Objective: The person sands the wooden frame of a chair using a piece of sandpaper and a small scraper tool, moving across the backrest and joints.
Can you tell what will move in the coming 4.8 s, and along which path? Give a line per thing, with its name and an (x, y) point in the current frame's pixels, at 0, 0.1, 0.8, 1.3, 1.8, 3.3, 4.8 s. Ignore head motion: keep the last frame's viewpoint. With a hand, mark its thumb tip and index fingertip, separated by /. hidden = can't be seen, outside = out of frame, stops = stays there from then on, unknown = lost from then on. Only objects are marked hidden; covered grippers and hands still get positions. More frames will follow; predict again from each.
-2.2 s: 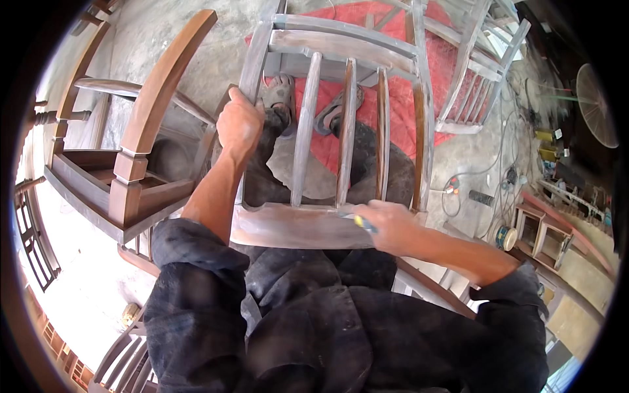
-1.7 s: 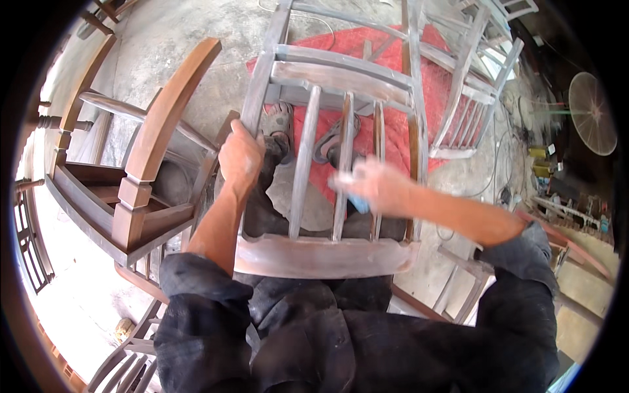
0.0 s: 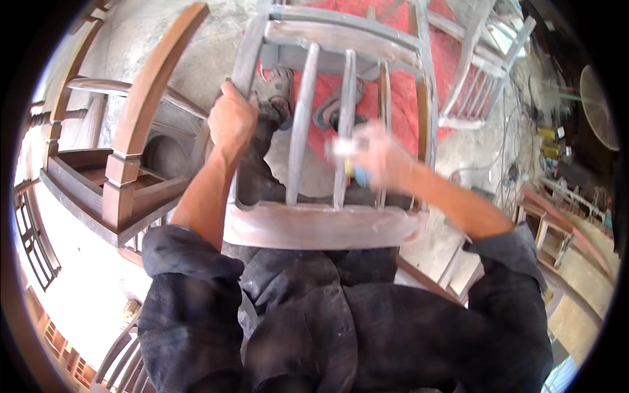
small scraper with blue and yellow handle: (354, 171) (352, 198) (345, 185) (357, 78) (355, 68) (336, 136) (375, 225)
right hand: (364, 177)/(340, 162) (362, 190)/(337, 177) (349, 180)/(339, 156) (353, 90)/(348, 72) (356, 78)/(350, 62) (338, 158)/(341, 134) (376, 227)/(359, 207)

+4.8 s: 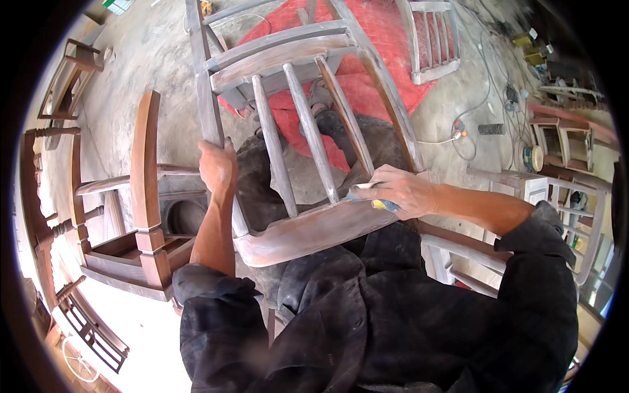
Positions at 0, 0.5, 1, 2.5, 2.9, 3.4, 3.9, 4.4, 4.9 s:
small scraper with blue and yellow handle: (378, 204) (351, 214) (394, 200) (334, 68) (345, 98) (350, 108) (388, 188) (382, 189) (368, 165)
right hand: (382, 206)/(355, 194) (362, 214)/(334, 203) (394, 181)/(367, 178) (345, 74)/(320, 69) (347, 84)/(322, 77) (369, 120)/(345, 121) (391, 168)/(368, 171) (385, 196)/(378, 191) (383, 174)/(358, 158)

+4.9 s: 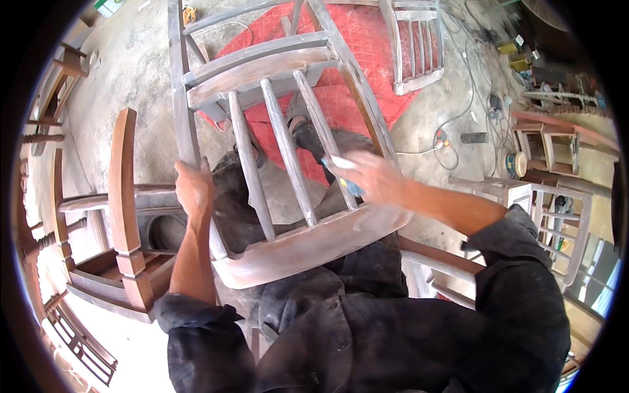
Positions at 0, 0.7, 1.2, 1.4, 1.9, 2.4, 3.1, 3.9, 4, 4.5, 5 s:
small scraper with blue and yellow handle: (346, 184) (322, 153) (301, 93) (340, 184) (337, 151) (338, 187) (378, 184) (396, 217) (407, 215) (409, 180) (408, 174)
right hand: (362, 193)/(336, 177) (334, 146)/(319, 125) (311, 101)/(308, 93) (340, 162)/(323, 148) (353, 162)/(334, 156) (347, 184)/(330, 166) (377, 192)/(398, 174) (396, 222)/(401, 196) (407, 219)/(411, 195) (407, 184)/(405, 171) (410, 178)/(410, 168)

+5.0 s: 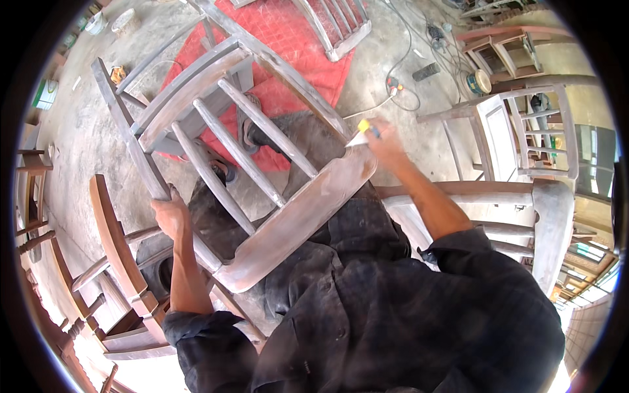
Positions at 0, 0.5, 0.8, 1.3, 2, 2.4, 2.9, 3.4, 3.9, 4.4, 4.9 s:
small scraper with blue and yellow handle: (364, 128) (361, 166) (354, 166) (341, 155) (350, 163) (336, 146) (337, 152) (315, 125) (309, 116) (330, 146) (307, 114)
right hand: (366, 130)/(364, 121) (366, 163)/(359, 144) (359, 165)/(351, 142) (352, 159)/(346, 136) (347, 156)/(350, 135) (346, 154)/(343, 130) (338, 150)/(338, 131) (321, 128)/(318, 107) (320, 125)/(319, 103) (329, 138)/(328, 115) (314, 119)/(314, 94)

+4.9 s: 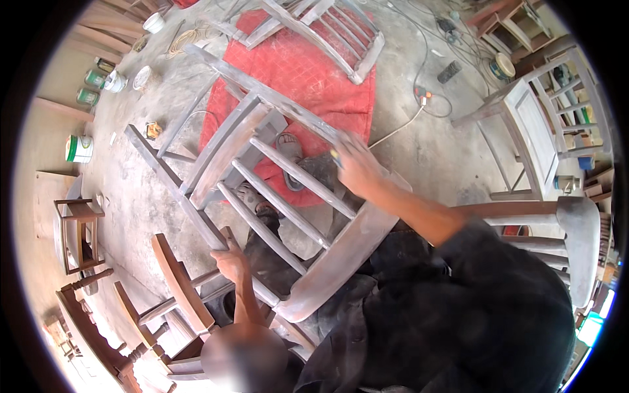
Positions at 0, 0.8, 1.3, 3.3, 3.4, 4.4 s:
small scraper with blue and yellow handle: (335, 156) (321, 145) (325, 159) (312, 141) (318, 145) (284, 122)
right hand: (342, 159)/(337, 135) (335, 149)/(327, 128) (329, 151)/(319, 131) (315, 139)/(305, 122) (313, 136)/(303, 120) (287, 115)/(274, 103)

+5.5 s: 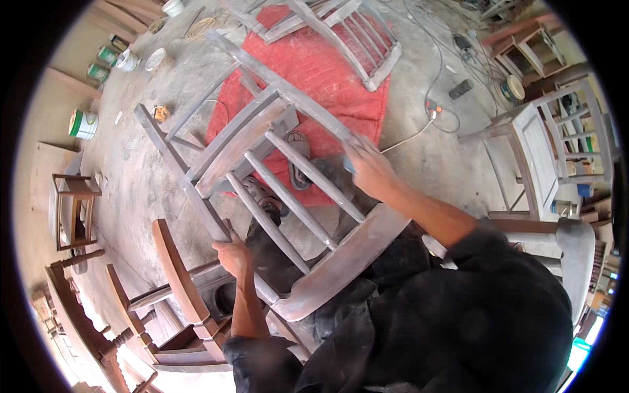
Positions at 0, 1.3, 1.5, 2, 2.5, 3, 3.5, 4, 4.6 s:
small scraper with blue and yellow handle: (348, 164) (351, 164) (346, 156) (352, 168) (296, 124) (286, 121) (286, 115) (258, 144) (258, 153)
right hand: (361, 169)/(350, 146) (361, 164)/(352, 144) (358, 160)/(351, 140) (356, 161)/(351, 142) (302, 124)/(290, 105) (294, 119)/(285, 101) (294, 117)/(284, 100) (264, 142)/(256, 124) (267, 147)/(257, 130)

